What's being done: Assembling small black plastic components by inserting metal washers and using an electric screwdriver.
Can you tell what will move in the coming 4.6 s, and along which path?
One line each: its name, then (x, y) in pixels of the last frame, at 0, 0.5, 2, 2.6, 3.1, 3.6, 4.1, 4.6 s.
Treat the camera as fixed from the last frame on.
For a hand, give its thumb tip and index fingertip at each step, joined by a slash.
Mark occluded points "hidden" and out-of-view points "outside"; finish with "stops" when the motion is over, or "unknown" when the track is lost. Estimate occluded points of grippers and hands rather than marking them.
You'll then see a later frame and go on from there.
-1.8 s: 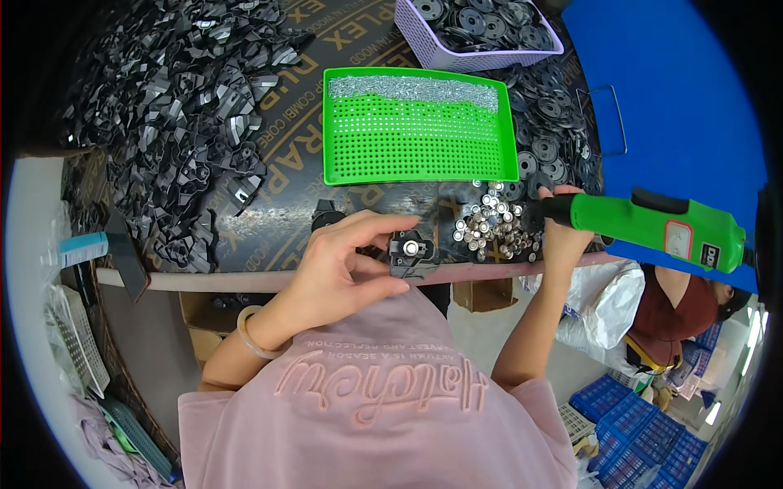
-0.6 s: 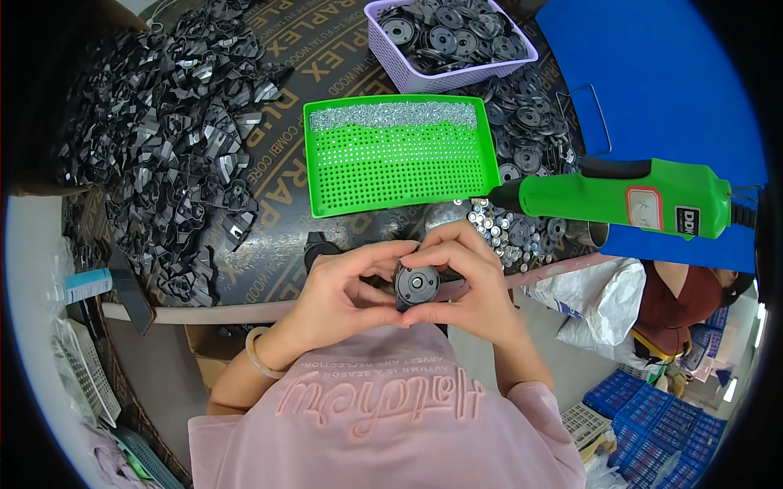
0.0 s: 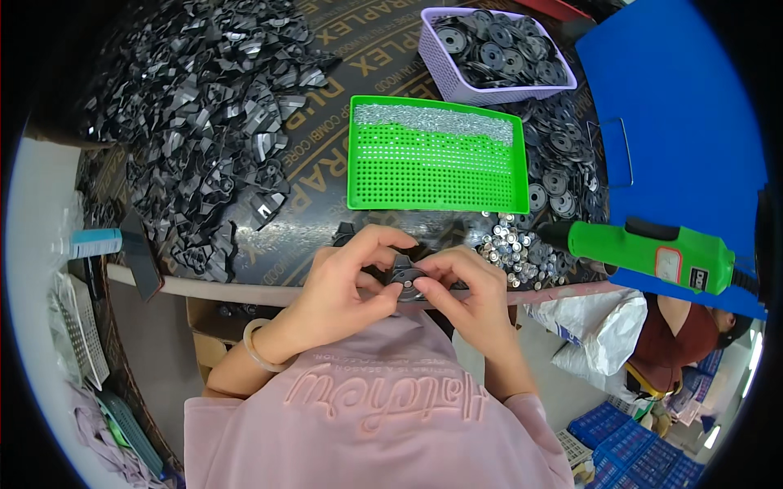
black plastic bracket with metal washer: (405, 276) (384, 241) hidden (375, 228) stops
black plastic disc: (407, 282) (387, 246) hidden (373, 235) stops
black plastic bracket: (266, 208) (271, 200) (388, 263) (426, 273) (427, 276) (427, 276) (426, 277) (426, 265)
small metal washer: hidden hidden (519, 259) (442, 286) (431, 279) (429, 278) (428, 277) (429, 264)
black plastic disc: hidden hidden hidden hidden hidden hidden (541, 231) (515, 286)
left hand: (395, 287)/(410, 244) (273, 215)/(258, 186) (376, 248)/(392, 224) (414, 268)/(428, 242) (417, 268)/(431, 244) (413, 268)/(425, 243) (412, 266)/(423, 243) (412, 250)/(422, 225)
right hand: (419, 284)/(422, 263) (402, 250)/(410, 243) (517, 266)/(525, 252) (450, 287)/(456, 280) (435, 285)/(454, 282) (524, 221)/(544, 216) (541, 231)/(553, 228) (523, 278)/(534, 265)

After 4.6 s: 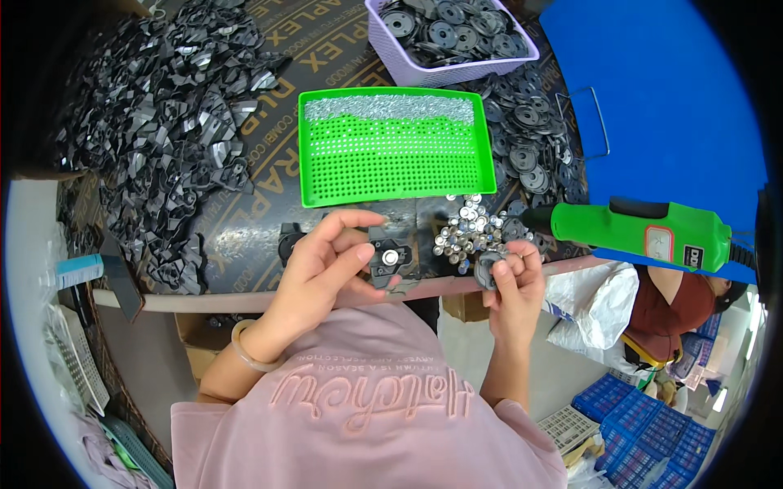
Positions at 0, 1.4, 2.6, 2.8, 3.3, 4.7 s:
black plastic bracket: (388, 258) (382, 246) (356, 243) (353, 243) (353, 243) hidden
black plastic disc: (489, 270) (388, 249) (356, 247) (353, 247) (353, 247) hidden
black plastic bracket: hidden hidden (235, 192) (229, 197) (233, 209) (371, 267)
left hand: (370, 244)/(381, 217) (359, 242)/(374, 218) (238, 191)/(218, 181) (234, 192)/(220, 171) (238, 218)/(228, 191) (376, 290)/(381, 237)
right hand: (496, 262)/(508, 246) (401, 278)/(387, 259) (371, 246)/(378, 231) (422, 239)/(425, 228) (484, 233)/(493, 220) (381, 267)/(390, 261)

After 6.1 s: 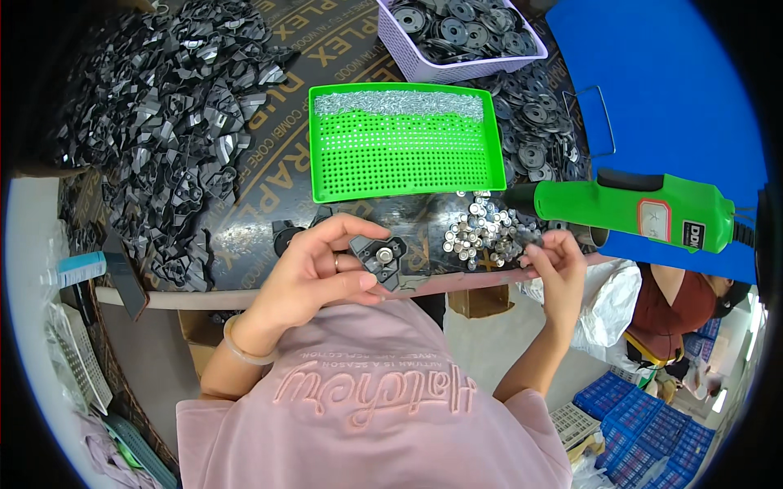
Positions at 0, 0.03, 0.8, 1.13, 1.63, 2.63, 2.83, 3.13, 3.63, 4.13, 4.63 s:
black plastic bracket: (380, 258) (379, 258) (382, 268) (382, 266) (387, 268) (430, 240) (403, 240) (381, 238) stops
black plastic disc: (533, 246) (527, 246) (391, 271) (389, 270) (394, 270) (432, 245) (406, 244) (381, 243) stops
black plastic bracket: hidden hidden hidden hidden hidden hidden (218, 183) (218, 187) (248, 203) (388, 261) (391, 268)
left hand: (371, 281)/(380, 235) (373, 281)/(383, 236) (389, 302)/(402, 249) (396, 301)/(403, 249) (397, 311)/(404, 243) (265, 209)/(258, 183) (225, 188)/(206, 171) (227, 195)/(208, 177) (265, 204)/(251, 180) (390, 296)/(396, 227) (396, 298)/(406, 238)
right hand: (527, 246)/(535, 237) (527, 251)/(533, 241) (421, 284)/(415, 279) (416, 287)/(412, 282) (423, 286)/(419, 279) (445, 241)/(447, 233) (421, 237)/(426, 230) (409, 236)/(415, 224) (506, 232)/(513, 230) (431, 267)/(434, 263) (413, 294)/(403, 267)

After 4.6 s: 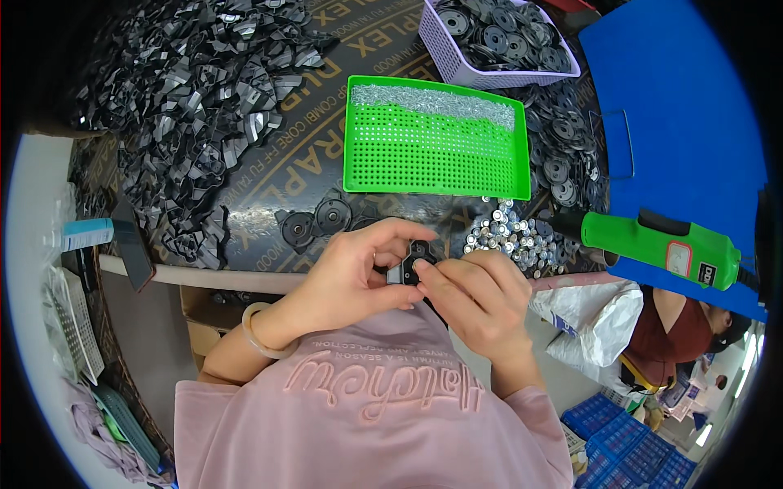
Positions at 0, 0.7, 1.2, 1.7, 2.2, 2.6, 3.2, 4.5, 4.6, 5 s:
black plastic bracket: (412, 265) (414, 266) (419, 259) (420, 263) (423, 271) (418, 273) (420, 274) (428, 216) stops
black plastic disc: hidden hidden (539, 267) (498, 269) (455, 278) (431, 278) (427, 277) (430, 219) stops
black plastic bracket: hidden hidden hidden hidden hidden hidden hidden (276, 235) (304, 239) (351, 229)
left hand: (414, 295)/(431, 237) (408, 302)/(426, 235) (410, 290)/(422, 226) (412, 292)/(430, 233) (421, 300)/(447, 241) (416, 301)/(441, 245) (430, 304)/(441, 241) (288, 261)/(275, 202) (315, 267)/(309, 203) (355, 259)/(353, 192)
right hand: (432, 293)/(426, 265) (543, 231)/(559, 216) (546, 258)/(548, 251) (502, 256)/(484, 241) (463, 269)/(456, 248) (438, 265)/(430, 245) (435, 262)/(451, 238) (484, 233)/(488, 225) (516, 240)/(522, 229) (527, 240)/(536, 226)

